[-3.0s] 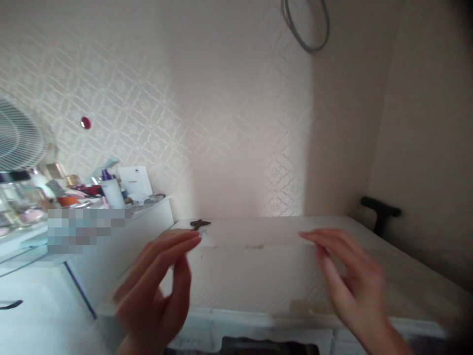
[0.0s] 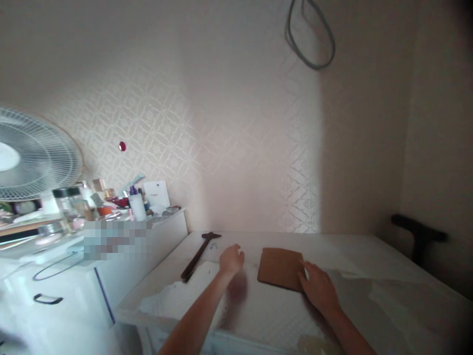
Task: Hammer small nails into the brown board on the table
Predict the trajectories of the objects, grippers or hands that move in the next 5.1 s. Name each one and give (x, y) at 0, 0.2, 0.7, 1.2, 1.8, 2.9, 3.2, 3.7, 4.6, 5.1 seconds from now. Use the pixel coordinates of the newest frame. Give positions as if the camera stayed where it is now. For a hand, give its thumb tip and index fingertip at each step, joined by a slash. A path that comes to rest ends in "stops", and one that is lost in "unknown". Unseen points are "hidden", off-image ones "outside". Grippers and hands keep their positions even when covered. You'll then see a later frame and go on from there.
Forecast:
hammer with dark handle: (198, 255) (202, 247) (198, 248) (207, 239) (299, 247) (322, 258) (328, 263) (331, 271) stops
left hand: (240, 253)/(239, 250) (204, 255)/(200, 252) (197, 256)/(194, 258) (204, 247)/(201, 251) (282, 257)/(281, 254) (316, 270)/(312, 265) (323, 272)/(326, 271) (248, 247)/(253, 243) (210, 249)/(212, 249) (220, 243)/(222, 243)
right hand: (303, 273)/(301, 263) (303, 273)/(300, 264) (304, 274)/(299, 266) (302, 273)/(296, 265) (305, 259)/(297, 260) (336, 262)/(328, 253) (343, 268)/(336, 256) (297, 260)/(291, 252) (278, 258)/(275, 254) (278, 258)/(275, 253)

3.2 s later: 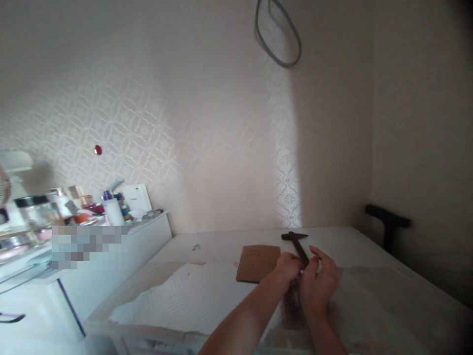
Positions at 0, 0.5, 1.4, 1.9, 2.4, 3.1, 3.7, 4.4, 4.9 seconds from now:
brown board: (258, 263) (257, 264) (256, 267) (257, 267) (256, 265) (255, 266) (263, 264) (251, 250) (249, 249)
hammer with dark handle: (302, 256) (307, 264) (307, 264) (307, 264) (307, 264) (307, 264) (306, 263) (288, 248) (275, 238)
left hand: (300, 265)/(304, 264) (229, 246)/(235, 242) (194, 251)/(196, 251) (203, 244)/(205, 244) (246, 248)/(249, 248) (248, 254)/(252, 254) (259, 267)/(261, 253) (254, 267)/(259, 255) (275, 264)/(277, 276)
right hand: (314, 260)/(309, 249) (275, 255)/(271, 248) (259, 255)/(258, 251) (260, 255)/(257, 251) (265, 253)/(261, 247) (265, 253)/(262, 248) (291, 250)/(296, 240) unknown

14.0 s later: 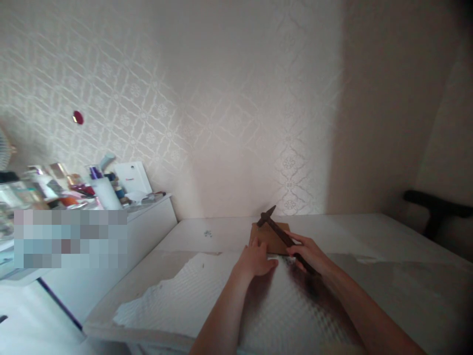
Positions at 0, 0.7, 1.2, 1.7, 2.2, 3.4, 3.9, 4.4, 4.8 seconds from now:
hammer with dark handle: (285, 238) (285, 238) (286, 238) (285, 239) (285, 239) (289, 229) (298, 232) (280, 237) (282, 235)
right hand: (289, 250)/(281, 232) (289, 250)/(281, 232) (289, 251)/(282, 232) (289, 251)/(282, 232) (289, 250)/(282, 233) (295, 244)/(289, 226) (304, 244)/(300, 228) (287, 248)/(278, 233) (288, 247)/(281, 232)

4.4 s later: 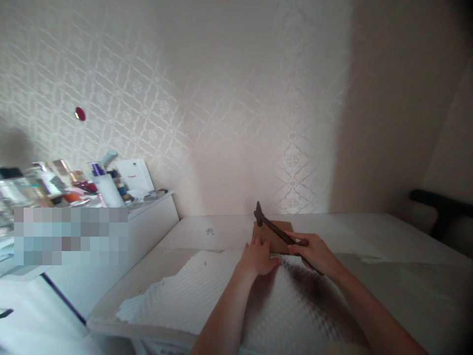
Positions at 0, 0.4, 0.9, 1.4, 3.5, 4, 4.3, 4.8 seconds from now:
hammer with dark handle: (283, 236) (285, 234) (284, 235) (285, 231) (316, 247) stops
left hand: (283, 261)/(271, 244) (282, 262)/(271, 245) (282, 262)/(271, 244) (281, 261)/(270, 244) (246, 256)/(248, 248) (248, 258)/(247, 251) (248, 259)/(249, 253) (241, 255)/(244, 247)

